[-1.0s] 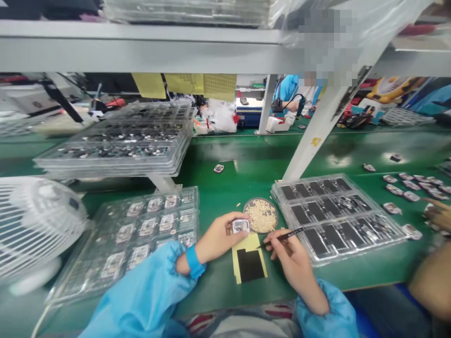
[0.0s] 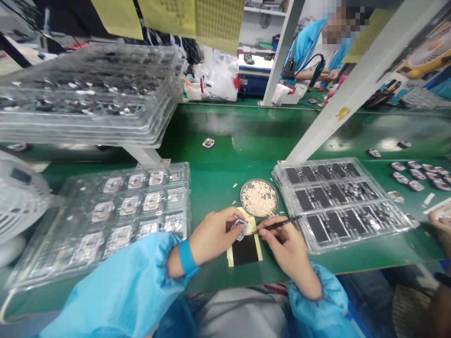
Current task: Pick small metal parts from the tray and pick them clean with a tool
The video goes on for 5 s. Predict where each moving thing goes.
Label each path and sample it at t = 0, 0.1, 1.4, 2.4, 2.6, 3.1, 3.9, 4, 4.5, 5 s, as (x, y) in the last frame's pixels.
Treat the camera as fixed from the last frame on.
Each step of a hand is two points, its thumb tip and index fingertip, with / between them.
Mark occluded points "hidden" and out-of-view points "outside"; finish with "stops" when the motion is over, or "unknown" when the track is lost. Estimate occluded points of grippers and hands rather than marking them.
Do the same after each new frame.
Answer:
purple-rimmed metal casing: (240, 228) (240, 228) (240, 229) (239, 227) (241, 226) (241, 225) (236, 219) (238, 221) (242, 229) (245, 220)
black tweezers: (278, 224) (277, 224) (284, 230) (277, 233) (281, 232) (280, 232) (382, 192) (366, 188) (368, 201) (272, 223)
small metal circuit board: hidden hidden hidden hidden hidden hidden hidden hidden (353, 195) (250, 231)
left hand: (245, 227)/(247, 225) (244, 226)/(246, 225) (241, 225)/(244, 223) (240, 223)/(244, 220) (244, 220)/(246, 218) (245, 219)/(248, 215) (248, 219)/(240, 213) (248, 219)/(240, 214) (248, 214)/(249, 220) (245, 227)/(249, 210)
right hand: (263, 229)/(265, 227) (262, 229)/(264, 227) (268, 231)/(273, 229) (259, 231)/(261, 229) (262, 233)/(267, 230) (262, 233)/(265, 230) (366, 188)/(370, 198) (358, 189)/(362, 193) (340, 198)/(345, 199) (259, 227)/(259, 240)

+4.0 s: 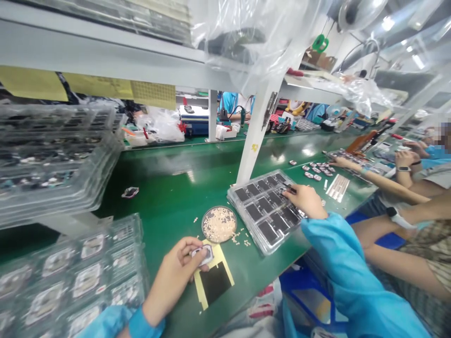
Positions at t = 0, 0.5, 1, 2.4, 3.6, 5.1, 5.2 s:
purple-rimmed metal casing: (202, 254) (206, 260) (207, 251) (210, 252) (214, 256) stops
black tweezers: (290, 190) (285, 199) (231, 242) (230, 241) (231, 245) hidden (233, 234)
small metal circuit board: hidden (277, 199) (214, 259) (212, 253) (214, 256) stops
left hand: (210, 248)/(204, 247) (208, 243)/(213, 249) (208, 256)/(210, 240) (206, 261)/(214, 240) (221, 265)/(218, 245) (218, 260)/(214, 265) (218, 261)/(214, 265)
right hand: (285, 192)/(289, 194) (271, 203)/(275, 202) (220, 251)/(224, 264) (217, 249)/(224, 264) (219, 252)/(220, 246) unknown

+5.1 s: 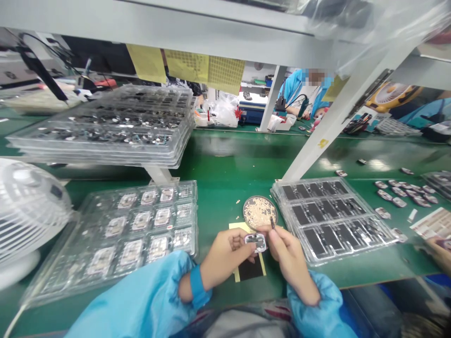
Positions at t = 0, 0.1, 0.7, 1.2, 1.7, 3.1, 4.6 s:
purple-rimmed metal casing: (255, 242) (255, 242) (249, 240) (248, 242) (253, 241) (266, 240) (206, 169)
black tweezers: hidden (278, 227) (274, 240) (270, 243) (265, 241) (271, 232) (271, 242)
left hand: (259, 245)/(254, 248) (260, 246)/(254, 248) (251, 245)/(252, 248) (248, 244)/(251, 249) (245, 243)/(248, 248) (247, 240)/(249, 245) (163, 272)/(169, 251)

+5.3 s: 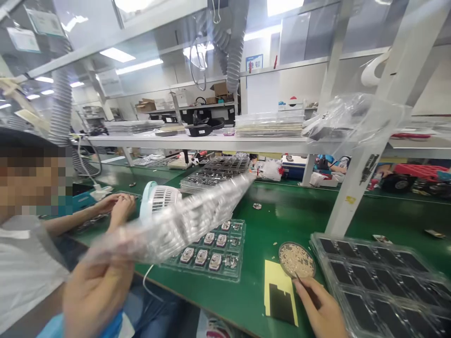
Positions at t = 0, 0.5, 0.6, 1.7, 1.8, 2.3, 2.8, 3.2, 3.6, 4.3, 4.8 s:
purple-rimmed metal casing: (225, 225) (225, 225) (225, 225) (225, 225) (225, 225) (225, 225) (227, 226) (237, 222) (274, 279) stops
black tweezers: (301, 283) (301, 280) (301, 280) (305, 282) (304, 286) (307, 276) (311, 274) (314, 277) (306, 276) (308, 279) (305, 283)
clear plastic tray: (190, 174) outside (217, 21) (272, 109) (269, 116) (272, 112) (272, 112) hidden hidden hidden hidden
right hand: (297, 286)/(296, 284) (296, 282)/(293, 284) (297, 281)/(293, 283) (297, 277)/(293, 283) (298, 280)/(295, 283) (298, 282)/(299, 288) (299, 281)/(302, 290) (296, 277)/(297, 280) (290, 277)/(292, 279) (293, 277)/(292, 276) (289, 279)/(288, 277)

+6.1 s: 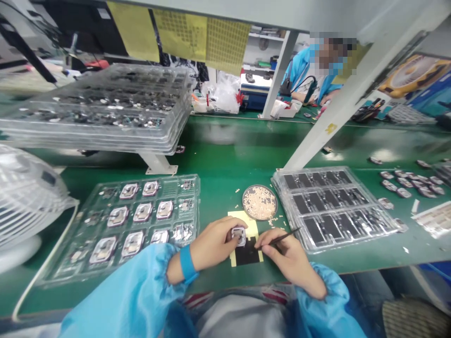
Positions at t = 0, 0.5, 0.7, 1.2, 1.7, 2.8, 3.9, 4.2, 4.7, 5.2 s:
purple-rimmed metal casing: (239, 237) (237, 231) (235, 232) (231, 230) (248, 232) (245, 223) (249, 225) (250, 225) (251, 228) (252, 231)
black tweezers: (280, 238) (384, 209) (371, 189) (364, 189) (360, 194) (264, 223) (268, 217) (268, 218) (263, 219) (270, 227)
small metal circuit board: hidden hidden hidden hidden (345, 191) (245, 226) (250, 226) (250, 225) (251, 229) (250, 229)
left hand: (236, 237)/(248, 230) (244, 230)/(242, 225) (245, 226)/(243, 226) (242, 225)/(238, 224) (262, 232)/(255, 231) (239, 216)/(249, 211) (249, 230)/(252, 214) (251, 231)/(254, 214) (250, 232)/(258, 219) (251, 236)/(250, 228)
right hand: (264, 244)/(264, 247) (365, 203)/(362, 210) (364, 191)/(365, 195) (353, 190)/(360, 196) (343, 195)/(338, 192) (252, 226)/(256, 236) (256, 225)/(259, 218) (254, 226)/(257, 218) (248, 228)/(252, 224) (248, 230)/(259, 235)

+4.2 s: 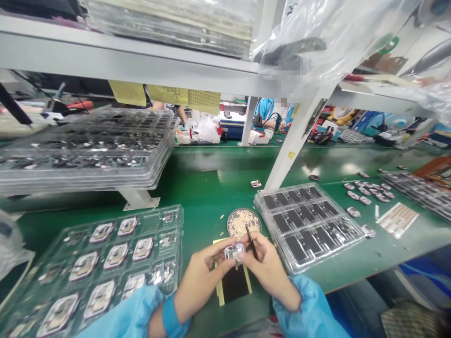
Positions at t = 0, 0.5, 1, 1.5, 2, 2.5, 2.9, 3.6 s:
purple-rimmed metal casing: (235, 253) (236, 255) (236, 259) (234, 258) (228, 253) (231, 255) (232, 249) (216, 180)
black tweezers: (252, 242) (247, 244) (253, 251) (254, 241) (245, 255) (253, 229) (262, 247) (270, 244)
left hand: (235, 258)/(238, 239) (234, 260)/(242, 244) (235, 265)/(235, 255) (229, 260)/(235, 254) (227, 259)/(234, 253) (226, 259)/(233, 252) (227, 257)/(236, 252) (243, 189)/(239, 179)
right hand: (238, 253)/(241, 244) (232, 255)/(237, 251) (232, 258)/(244, 262) (242, 244)/(239, 245) (237, 256)/(231, 254) (252, 232)/(248, 235) (254, 244)/(250, 251) (256, 250)/(253, 253)

